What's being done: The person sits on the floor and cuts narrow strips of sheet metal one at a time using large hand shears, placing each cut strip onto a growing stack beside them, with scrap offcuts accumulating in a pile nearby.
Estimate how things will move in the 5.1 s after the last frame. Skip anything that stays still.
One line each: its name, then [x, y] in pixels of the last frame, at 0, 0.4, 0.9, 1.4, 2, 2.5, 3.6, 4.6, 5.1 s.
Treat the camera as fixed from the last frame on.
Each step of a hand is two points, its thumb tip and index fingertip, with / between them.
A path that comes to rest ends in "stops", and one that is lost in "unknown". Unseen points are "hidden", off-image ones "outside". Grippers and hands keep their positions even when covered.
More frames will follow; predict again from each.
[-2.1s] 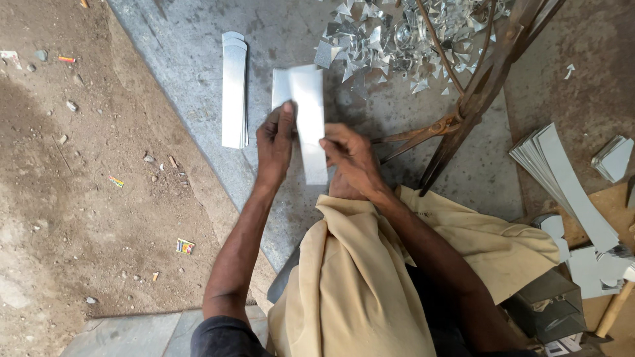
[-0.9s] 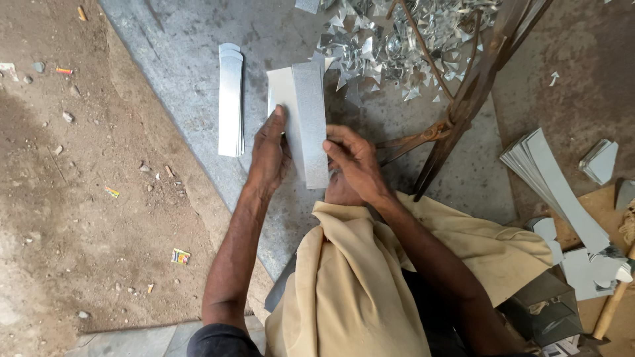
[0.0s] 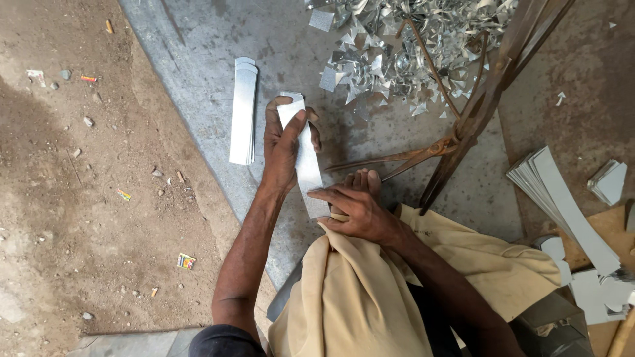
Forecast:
large iron hand shears: [483, 104] [483, 104] [483, 104] [483, 104] [483, 104] [483, 104] [483, 86] [475, 84] [467, 86]
narrow sheet metal strips: [304, 157] [317, 157] [336, 130] [404, 158] [419, 22] [450, 17] [490, 15] outside [488, 1]
left hand: [301, 115]/[294, 101] [306, 105]/[304, 102] [335, 104]/[345, 121] [414, 157]/[404, 163] [443, 18]/[423, 21] [474, 25]/[443, 29] [509, 14]/[477, 32] [497, 12]/outside [494, 20]/outside
right hand: [321, 222]/[309, 191] [334, 221]/[326, 190] [352, 196]/[349, 167] [440, 167]/[448, 129] [476, 185]/[505, 158] [448, 197]/[461, 185] [427, 191]/[428, 190] [430, 197]/[433, 186] [426, 201]/[436, 189]

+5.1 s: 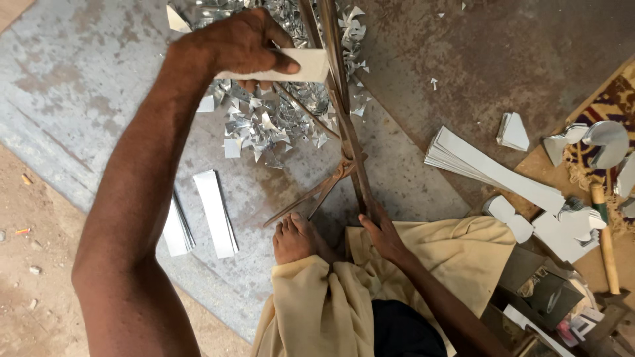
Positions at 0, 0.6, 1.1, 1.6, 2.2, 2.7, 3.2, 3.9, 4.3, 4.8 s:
large iron hand shears: [341, 109] [341, 104] [351, 112] [358, 120] [360, 120] [344, 123] stops
narrow sheet metal strips: [270, 65] [266, 76] [166, 190] [156, 210] [153, 204] stops
narrow sheet metal strips: hidden hidden [213, 213] [213, 213] [206, 222] [199, 214] [226, 207] [251, 190] [249, 191] [241, 199]
left hand: [295, 70]/[290, 50] [294, 73]/[286, 70] [189, 184]/[161, 169] [181, 202]/[140, 199] [219, 214]/[194, 216] [193, 212]/[194, 205] [209, 207]/[216, 201] [223, 217]/[185, 212] [218, 220]/[199, 220] [206, 215]/[209, 219]
right hand: [361, 216]/[369, 200] [356, 206]/[354, 195] [352, 197]/[348, 197] [353, 198]/[350, 200] [353, 198]/[351, 197] [294, 219]/[291, 206] [244, 222]/[242, 211] [263, 208]/[261, 198] [262, 210]/[260, 199] [256, 216]/[250, 208]

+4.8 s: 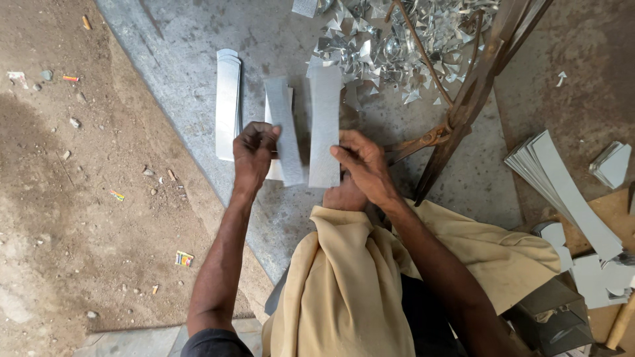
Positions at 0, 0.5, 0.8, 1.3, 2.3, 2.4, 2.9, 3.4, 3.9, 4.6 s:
large iron hand shears: [475, 89] [475, 89] [475, 89] [475, 89] [475, 89] [475, 89] [475, 89] [490, 67] [483, 66] [475, 64]
narrow sheet metal strips: [324, 126] [321, 160] [326, 151] [343, 132] [378, 34] outside outside [455, 17] [454, 13] outside
left hand: [277, 129]/[278, 134] [320, 122]/[321, 114] [329, 123]/[313, 89] [342, 113]/[354, 121] [402, 45]/[387, 40] [434, 4]/[408, 2] outside outside/[461, 25] outside/[454, 30] outside
right hand: [334, 149]/[329, 139] [335, 184]/[339, 155] [343, 216]/[329, 182] [355, 203]/[345, 170] [479, 174]/[516, 129] [475, 177]/[498, 148] [451, 184]/[465, 171] [431, 196]/[431, 191] [431, 191]/[435, 179] [420, 177]/[419, 178]

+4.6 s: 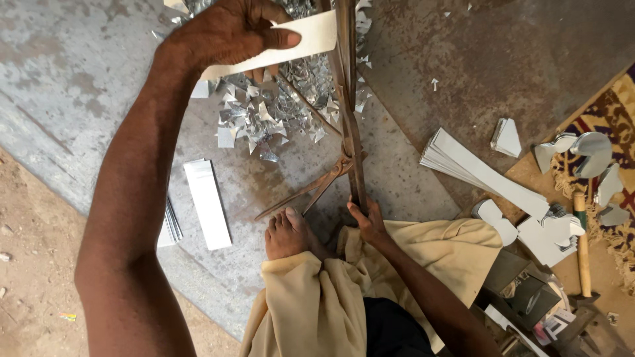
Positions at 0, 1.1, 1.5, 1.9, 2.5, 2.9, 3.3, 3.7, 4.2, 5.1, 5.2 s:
large iron hand shears: [346, 101] [345, 104] [346, 105] [341, 101] [354, 106] [357, 115] [357, 115] [357, 116] [347, 118] stops
narrow sheet metal strips: [270, 47] [284, 51] [288, 59] [269, 85] [130, 200] [140, 199] [136, 195] stops
narrow sheet metal strips: [208, 205] [208, 205] [208, 205] [208, 205] [208, 205] [208, 205] [204, 205] [198, 215] [209, 201] [268, 192] [264, 191]
left hand: [297, 41]/[296, 35] [297, 56]/[294, 36] [299, 62]/[296, 48] [280, 78]/[269, 78] [162, 184]/[127, 176] [172, 188]/[129, 187] [219, 199]/[187, 196] [205, 206]/[188, 208] [195, 199]/[197, 191] [163, 203]/[159, 194] [164, 202]/[161, 187]
right hand: [350, 203]/[351, 202] [352, 213]/[353, 206] [358, 222]/[359, 194] [348, 201]/[345, 193] [348, 193]/[345, 193] [348, 194]/[345, 195] [348, 195]/[344, 196] [347, 194]/[344, 195] [269, 222]/[270, 195] stops

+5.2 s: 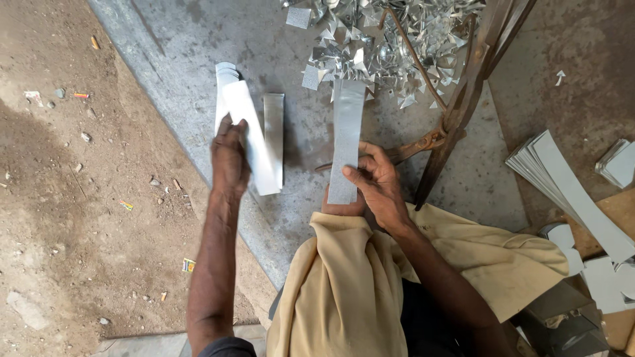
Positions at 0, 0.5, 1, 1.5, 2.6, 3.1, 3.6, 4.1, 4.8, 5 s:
large iron hand shears: [469, 91] [469, 91] [469, 91] [469, 91] [469, 91] [469, 91] [472, 71] [470, 76] [465, 70] [467, 75]
narrow sheet metal strips: [346, 142] [327, 136] [314, 151] [346, 127] [383, 14] [400, 3] [434, 2] [440, 14] outside outside
left hand: [245, 125]/[244, 110] [314, 121]/[324, 105] [313, 108]/[306, 86] [345, 101]/[357, 113] [424, 4]/[422, 3] outside outside/[439, 0] outside/[456, 14] outside outside
right hand: [345, 171]/[352, 145] [334, 165]/[344, 138] [330, 214]/[316, 178] [343, 197]/[341, 161] [460, 178]/[482, 151] [451, 189]/[464, 171] [417, 200]/[424, 198] [426, 191]/[431, 180] [421, 186]/[425, 177] [420, 193]/[421, 185]

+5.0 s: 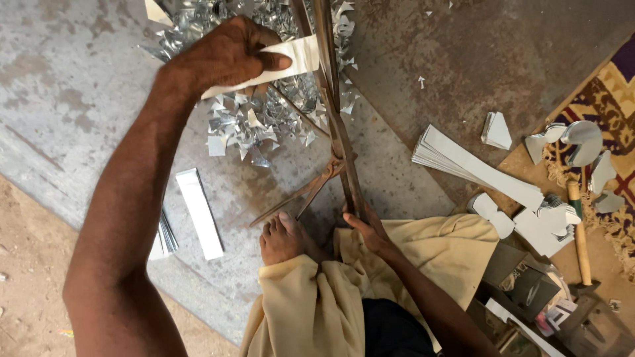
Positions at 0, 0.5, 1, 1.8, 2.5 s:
narrow sheet metal strips: [262, 67] [266, 70] [261, 64] [135, 215] [141, 199]
left hand: [287, 63]/[286, 55] [290, 70]/[289, 55] [288, 65]/[283, 60] [147, 204]/[120, 198] [169, 193]/[129, 191]
right hand: [347, 214]/[348, 206] [353, 219]/[357, 199] [346, 210]/[347, 201] [340, 193]/[342, 204] [343, 195]/[340, 201]

